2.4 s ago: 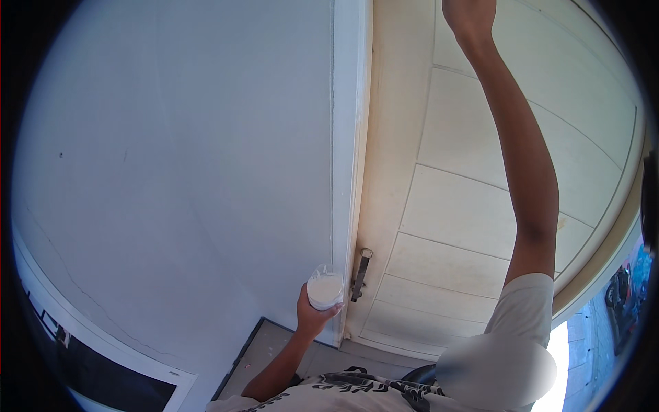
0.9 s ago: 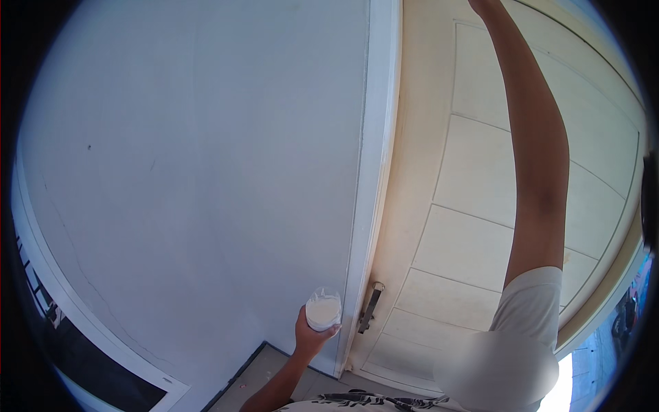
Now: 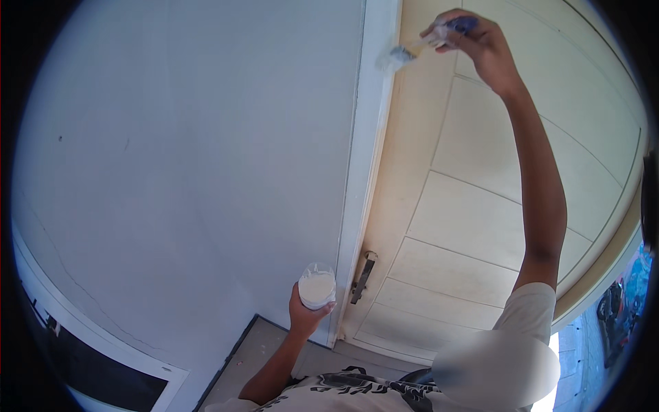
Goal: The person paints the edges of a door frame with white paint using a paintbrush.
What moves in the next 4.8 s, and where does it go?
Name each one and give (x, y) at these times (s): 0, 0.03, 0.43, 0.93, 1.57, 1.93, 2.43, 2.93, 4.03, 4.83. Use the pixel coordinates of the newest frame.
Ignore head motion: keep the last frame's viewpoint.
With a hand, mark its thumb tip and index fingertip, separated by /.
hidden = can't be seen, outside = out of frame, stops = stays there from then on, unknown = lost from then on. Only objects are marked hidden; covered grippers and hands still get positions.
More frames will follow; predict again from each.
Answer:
blue-handled paintbrush: (426, 41) (433, 22) (418, 117) (454, 57) (443, 69) (413, 155) (414, 162) (429, 111) (431, 118) (410, 170)
right hand: (438, 46)/(429, 41) (448, 20)/(441, 18) (429, 127)/(424, 121) (467, 66)/(463, 56) (464, 68)/(458, 60) (426, 139)/(422, 134) (422, 157)/(420, 152) (435, 116)/(435, 109) (428, 124)/(434, 115) (412, 171)/(417, 165)

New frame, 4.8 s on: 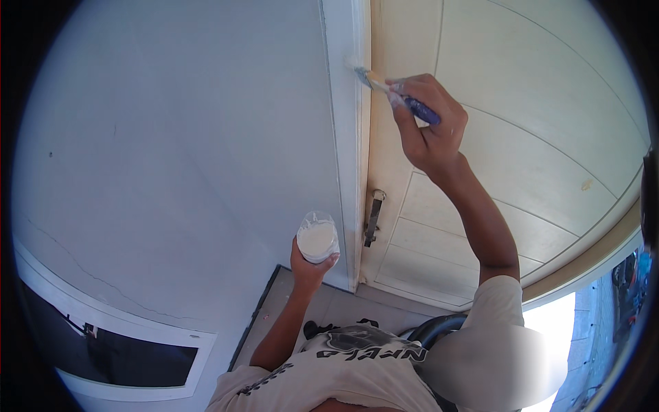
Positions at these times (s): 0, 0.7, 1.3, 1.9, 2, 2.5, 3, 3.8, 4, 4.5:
blue-handled paintbrush: (393, 92) (402, 89) (469, 10) (409, 79) (433, 21) (389, 173) (354, 181) (368, 205) (386, 160) (393, 200)
right hand: (396, 93)/(401, 84) (405, 87)/(406, 78) (430, 5)/outside (418, 86)/(416, 74) (431, 42)/(431, 31) (395, 176)/(393, 170) (358, 206)/(352, 199) (372, 218)/(367, 213) (386, 165)/(385, 159) (393, 220)/(389, 215)

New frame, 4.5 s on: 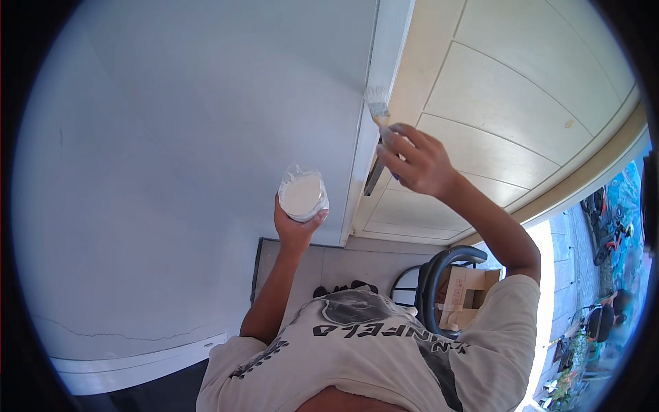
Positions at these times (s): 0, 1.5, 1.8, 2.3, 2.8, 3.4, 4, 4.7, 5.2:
blue-handled paintbrush: (385, 129) (389, 157) (371, 184) (383, 174) (384, 160) (378, 196) (391, 169) (378, 204) (399, 166)
right hand: (389, 152)/(386, 147) (389, 181)/(385, 175) (376, 194)/(374, 189) (383, 200)/(380, 194) (385, 168)/(383, 166) (375, 220)/(371, 213) (395, 176)/(391, 171) (376, 227)/(371, 220) (400, 175)/(400, 170)

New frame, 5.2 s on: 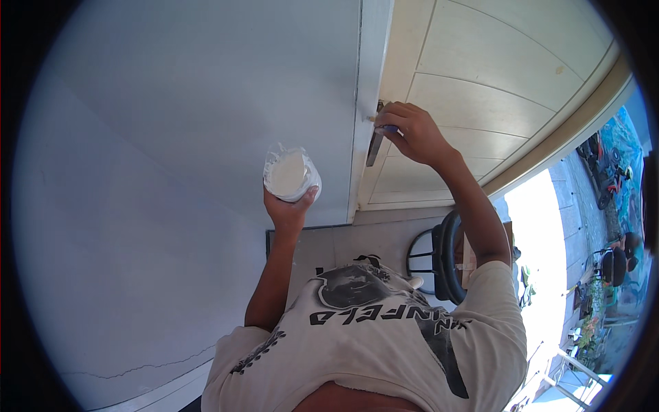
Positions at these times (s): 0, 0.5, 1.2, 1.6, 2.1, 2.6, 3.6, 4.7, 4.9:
plastic cup of white paint: (291, 174) (290, 173) (298, 176) (300, 178) (299, 178) (300, 173) (276, 201) (270, 193) (275, 189)
blue-handled paintbrush: (380, 125) (375, 141) (401, 132) (390, 93) (350, 34) (306, 56) (263, 181) (267, 157) (273, 154)
left hand: (314, 188)/(285, 166) (311, 186)/(285, 166) (325, 194)/(288, 167) (330, 193)/(290, 171) (332, 191)/(288, 172) (327, 189)/(280, 165) (306, 202)/(258, 186) (300, 201)/(256, 187) (304, 200)/(262, 185)
right hand: (382, 134)/(381, 129) (378, 168)/(371, 161) (411, 132)/(408, 129) (407, 85)/(405, 79) (372, 23)/(364, 22) (320, 21)/(311, 18) (266, 185)/(258, 179) (268, 147)/(264, 142) (270, 146)/(269, 142)

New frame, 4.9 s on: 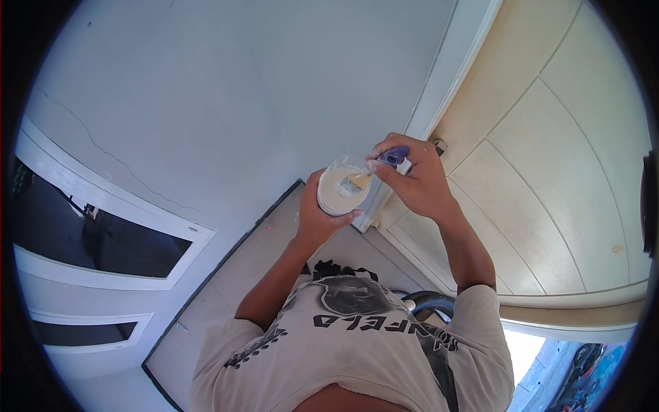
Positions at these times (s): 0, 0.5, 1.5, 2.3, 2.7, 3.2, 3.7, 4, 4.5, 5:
plastic cup of white paint: (343, 186) (347, 190) (368, 182) (365, 178) stops
blue-handled paintbrush: (370, 172) (384, 172) (512, 97) (485, 123) (549, 50) (523, 69) (489, 115) (536, 67) (548, 52) (501, 94)
left hand: (359, 214)/(336, 174) (365, 216)/(344, 175) (380, 210)/(365, 172) stops
right hand: (372, 165)/(374, 159) (388, 162)/(389, 158) (543, 108)/(535, 98) (481, 138)/(488, 133) (548, 70)/(558, 64) (534, 71)/(534, 65) (496, 118)/(498, 111) (539, 85)/(547, 82) (547, 70)/(551, 61) (510, 101)/(509, 93)

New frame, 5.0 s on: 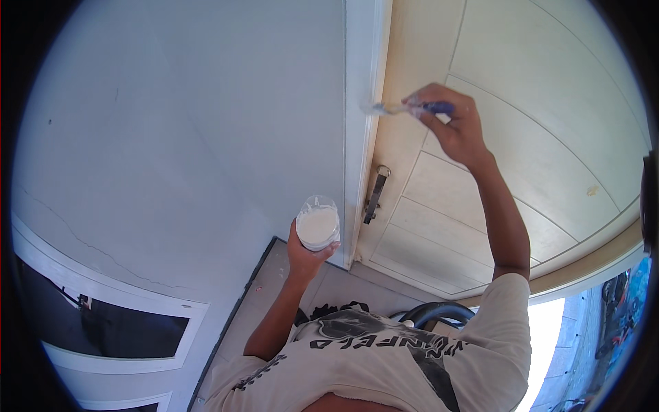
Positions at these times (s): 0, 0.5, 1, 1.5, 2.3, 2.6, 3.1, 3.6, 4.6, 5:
blue-handled paintbrush: (408, 108) (405, 135) outside outside outside outside outside (412, 99) (423, 48) (385, 183)
right hand: (419, 111)/(415, 104) (416, 133)/(412, 128) outside outside outside unknown

